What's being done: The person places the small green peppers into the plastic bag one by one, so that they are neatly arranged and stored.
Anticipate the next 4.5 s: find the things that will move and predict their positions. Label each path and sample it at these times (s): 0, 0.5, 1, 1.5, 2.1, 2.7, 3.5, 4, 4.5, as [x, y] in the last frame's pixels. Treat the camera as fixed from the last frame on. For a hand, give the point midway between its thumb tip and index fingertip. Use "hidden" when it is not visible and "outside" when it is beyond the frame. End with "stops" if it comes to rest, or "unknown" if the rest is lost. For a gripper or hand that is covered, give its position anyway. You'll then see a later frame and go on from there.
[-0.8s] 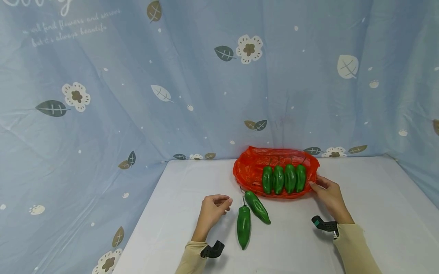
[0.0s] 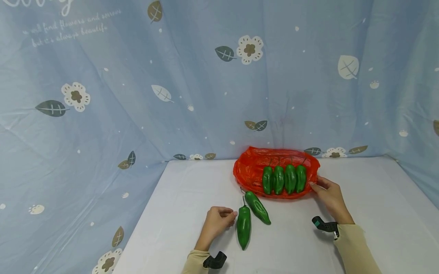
small green pepper: [244, 226] [244, 226] [245, 226] [245, 226] [242, 226] [241, 223] [241, 216] [243, 209] [245, 202]
left hand: [235, 216] [238, 220] [240, 223] [240, 223] [238, 222] [236, 219] [236, 212] [238, 205] [240, 197]

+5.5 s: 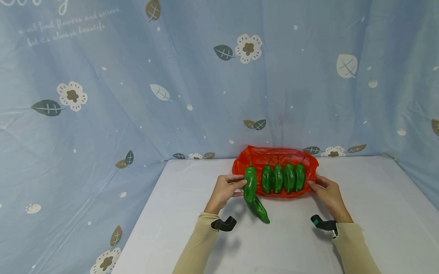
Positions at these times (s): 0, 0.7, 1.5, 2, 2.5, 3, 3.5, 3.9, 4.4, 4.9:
small green pepper: [250, 184] [257, 175] [263, 173] [261, 174] [258, 176] stops
left hand: [246, 181] [252, 171] [258, 168] [257, 169] [254, 171] stops

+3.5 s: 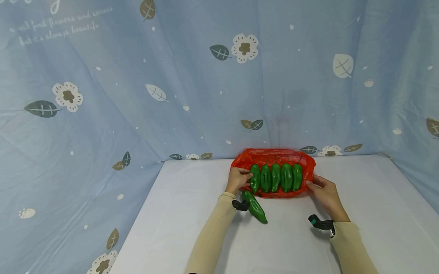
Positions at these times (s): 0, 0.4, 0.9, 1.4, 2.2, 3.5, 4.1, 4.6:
left hand: [251, 174] [252, 175] [252, 175] [253, 174] [247, 170] [235, 183] [234, 190] [236, 194]

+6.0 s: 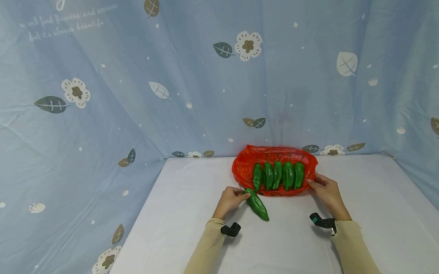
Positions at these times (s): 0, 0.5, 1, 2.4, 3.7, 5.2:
small green pepper: [257, 204] [260, 204] [262, 203] [251, 201] [240, 199] [239, 182]
left hand: [247, 197] [249, 197] [251, 195] [244, 192] [236, 191] [237, 173]

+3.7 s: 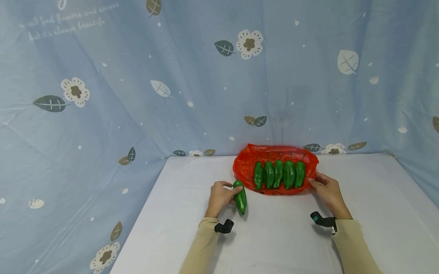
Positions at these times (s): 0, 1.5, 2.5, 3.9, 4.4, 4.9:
small green pepper: [240, 197] [239, 179] [245, 169] [248, 170] stops
left hand: [236, 189] [238, 171] [244, 163] [248, 163] stops

